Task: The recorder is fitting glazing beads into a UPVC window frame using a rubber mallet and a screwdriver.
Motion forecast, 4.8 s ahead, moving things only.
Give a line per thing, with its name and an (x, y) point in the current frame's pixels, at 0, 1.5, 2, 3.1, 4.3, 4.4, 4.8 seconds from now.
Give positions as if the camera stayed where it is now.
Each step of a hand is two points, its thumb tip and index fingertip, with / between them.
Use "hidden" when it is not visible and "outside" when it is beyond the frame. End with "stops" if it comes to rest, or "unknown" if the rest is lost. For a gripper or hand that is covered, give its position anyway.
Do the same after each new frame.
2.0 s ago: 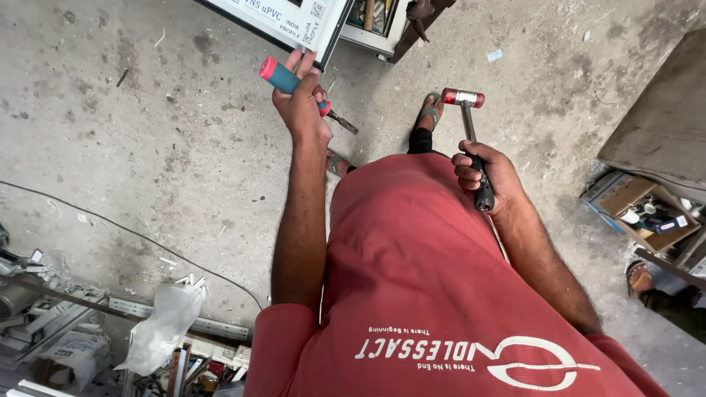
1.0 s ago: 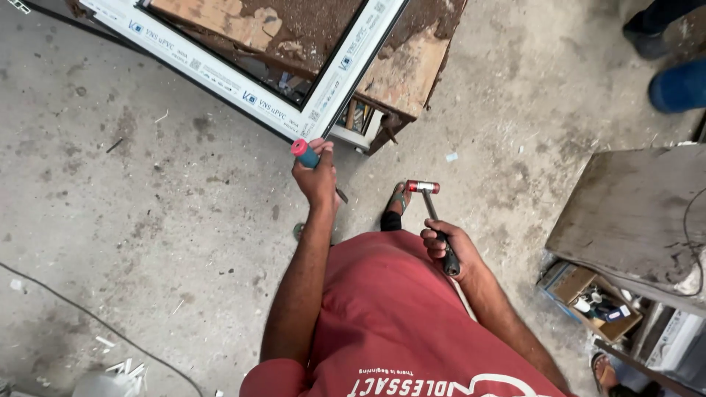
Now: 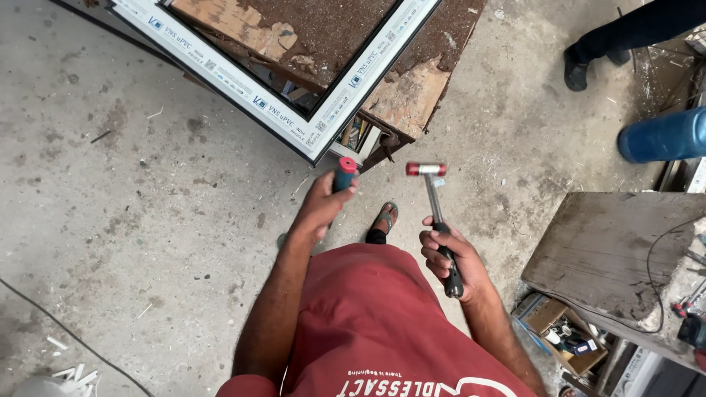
red-headed mallet: (436, 210) (431, 181) (436, 182) (413, 179) (430, 191) stops
blue and pink screwdriver: (340, 187) (357, 158) (354, 157) (346, 152) (356, 166) stops
left hand: (353, 190)/(355, 176) (367, 156)/(372, 138) (362, 155)/(365, 138) (360, 148)/(351, 135) (365, 165)/(367, 153) (364, 164)/(366, 153) (361, 166)/(362, 156)
right hand: (436, 233)/(427, 224) (415, 231)/(421, 223) (414, 236)/(420, 226) (402, 233)/(407, 226) (401, 240)/(411, 235) stops

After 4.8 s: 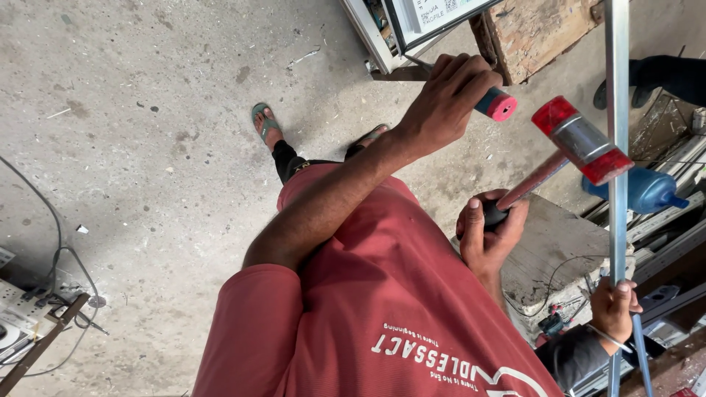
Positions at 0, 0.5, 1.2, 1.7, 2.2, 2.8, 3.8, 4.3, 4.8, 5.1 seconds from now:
red-headed mallet: (552, 168) (549, 162) (577, 196) (528, 146) (562, 145) (588, 159) (634, 162) (654, 149) (666, 149) (604, 126)
blue and pink screwdriver: (468, 88) (469, 84) (466, 85) (460, 76) (460, 67) (467, 73) (468, 55) (471, 41) stops
left hand: (475, 91)/(497, 82) (478, 84)/(497, 77) (473, 85)/(493, 79) (474, 76)/(489, 73) (468, 68)/(484, 59) (472, 76)/(489, 68) (479, 61)/(494, 43) (475, 49)/(494, 25) (481, 45)/(491, 25) (474, 44)/(490, 22)
right hand: (474, 199)/(492, 198) (471, 197)/(488, 196) (504, 211)/(523, 208) (472, 196)/(489, 193) (481, 196)/(496, 193) (495, 198)/(511, 200) (525, 198)/(539, 197) (536, 187)/(554, 184) (548, 184)/(567, 179) (501, 166)/(522, 161)

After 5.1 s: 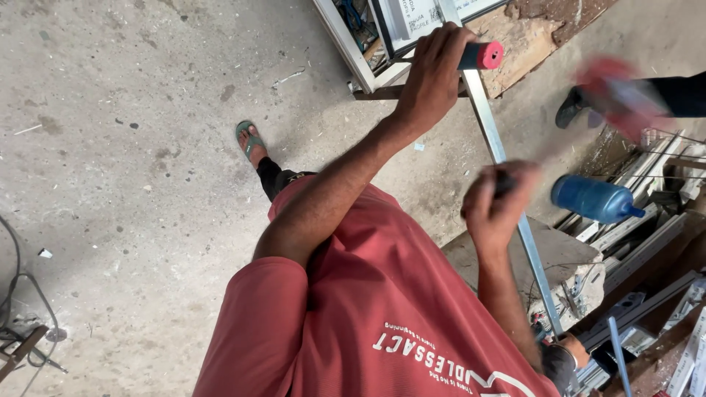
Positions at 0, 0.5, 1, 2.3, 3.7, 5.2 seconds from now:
red-headed mallet: (579, 127) (514, 107) (522, 107) (588, 136) (576, 161) (570, 155)
blue and pink screwdriver: (455, 57) (451, 58) (455, 58) (452, 91) (441, 109) (441, 88)
left hand: (459, 60)/(474, 39) (467, 66)/(475, 44) (463, 65)/(474, 43) (455, 94)/(471, 85) (441, 120)/(458, 112) (445, 91)/(460, 86)
right hand: (490, 166)/(509, 160) (458, 169)/(473, 164) (464, 170)/(479, 165) (510, 179)/(522, 183) (502, 192)/(505, 195) (493, 189)/(490, 187)

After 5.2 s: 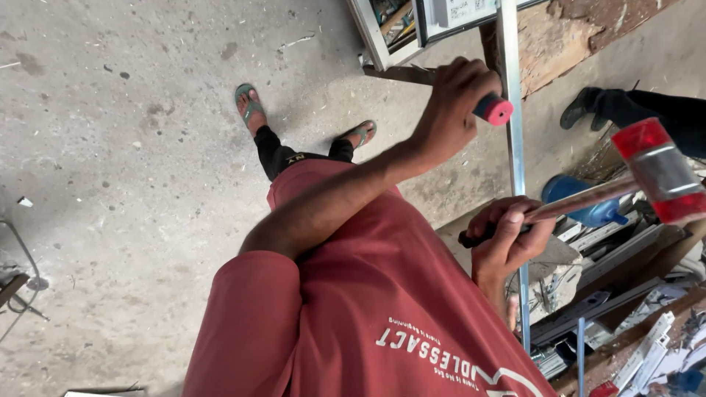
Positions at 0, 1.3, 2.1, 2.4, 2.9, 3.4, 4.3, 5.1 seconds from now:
red-headed mallet: (601, 193) (579, 234) (582, 211) (549, 165) (544, 184) (522, 175) (574, 167) (568, 167)
blue and pink screwdriver: (471, 96) (477, 103) (477, 87) (478, 104) (480, 97) (476, 95) (482, 78) (486, 85)
left hand: (474, 99)/(492, 98) (479, 109)/(499, 110) (475, 95)/(505, 81) (479, 113)/(500, 104) (481, 107)/(505, 102) (482, 99)/(507, 99) (480, 88)/(511, 73) (484, 91)/(512, 85)
right hand: (516, 215)/(512, 210) (505, 227)/(500, 219) (509, 201)/(501, 198) (494, 191)/(490, 196) (490, 201)/(485, 203) (500, 200)/(495, 200) (523, 188)/(518, 191) (517, 191)/(512, 196)

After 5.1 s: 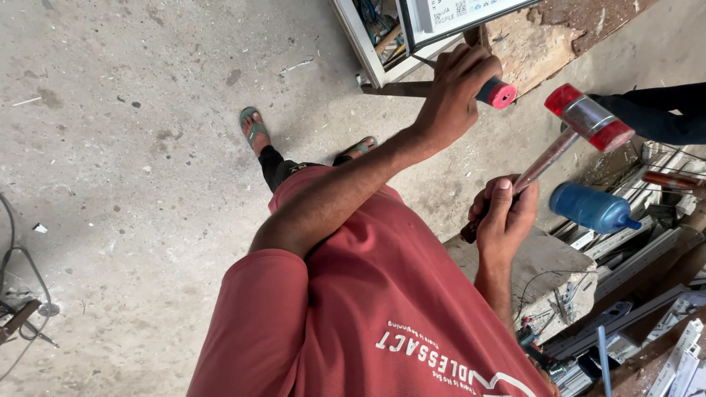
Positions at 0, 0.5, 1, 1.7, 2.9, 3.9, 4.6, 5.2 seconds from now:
red-headed mallet: (554, 152) (527, 147) (557, 153) (513, 148) (526, 163) (534, 121) (555, 144) (554, 196)
blue and pink screwdriver: (470, 81) (468, 78) (465, 81) (434, 92) (386, 94) (448, 104) (462, 96) (459, 93)
white uPVC window frame: (455, 17) (455, 17) (455, 17) (455, 17) (437, 29) outside stops
left hand: (469, 87)/(494, 78) (467, 85)/(492, 72) (464, 88)/(488, 78) (439, 97)/(448, 80) (401, 73)/(383, 51) (459, 108)/(468, 102) (468, 106)/(489, 96) (467, 113)/(485, 97)
right hand: (507, 180)/(502, 185) (495, 181)/(489, 186) (515, 183)/(508, 189) (485, 179)/(480, 187) (519, 187)/(518, 190) (511, 157)/(517, 157) (525, 157)/(525, 163) (517, 195)/(519, 196)

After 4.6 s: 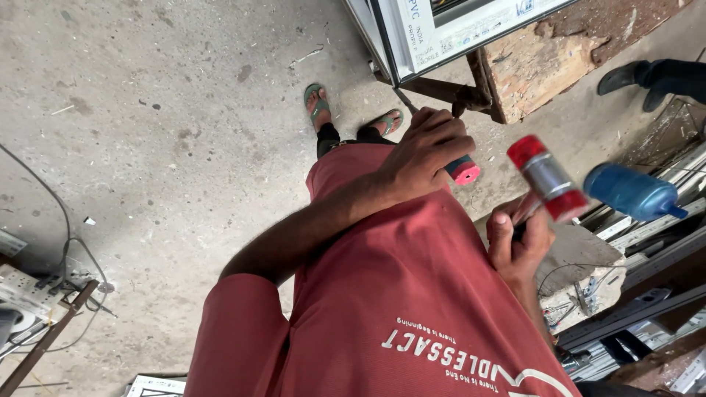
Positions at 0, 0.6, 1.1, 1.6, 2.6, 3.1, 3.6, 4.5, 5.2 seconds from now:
red-headed mallet: (535, 198) (532, 250) (522, 204) (509, 229) (514, 219) (505, 219) (474, 196) (512, 220) (487, 189)
blue and pink screwdriver: (441, 143) (438, 141) (433, 140) (436, 146) (434, 148) (434, 145) (414, 126) (437, 139) (397, 133)
left hand: (449, 152)/(468, 147) (447, 160)/(462, 150) (446, 165)/(459, 153) (441, 166)/(460, 158) (451, 164)/(459, 157) (441, 164)/(457, 156) (446, 140)/(446, 142) (455, 152)/(460, 143) (405, 133)/(413, 122)
right hand: (502, 211)/(505, 214) (495, 246)/(499, 244) (487, 216)/(485, 222) (481, 233)/(486, 239) (487, 225)/(486, 230) (476, 227)/(479, 233) (472, 221)/(478, 223) (482, 225)/(489, 232) (476, 217)/(476, 224)

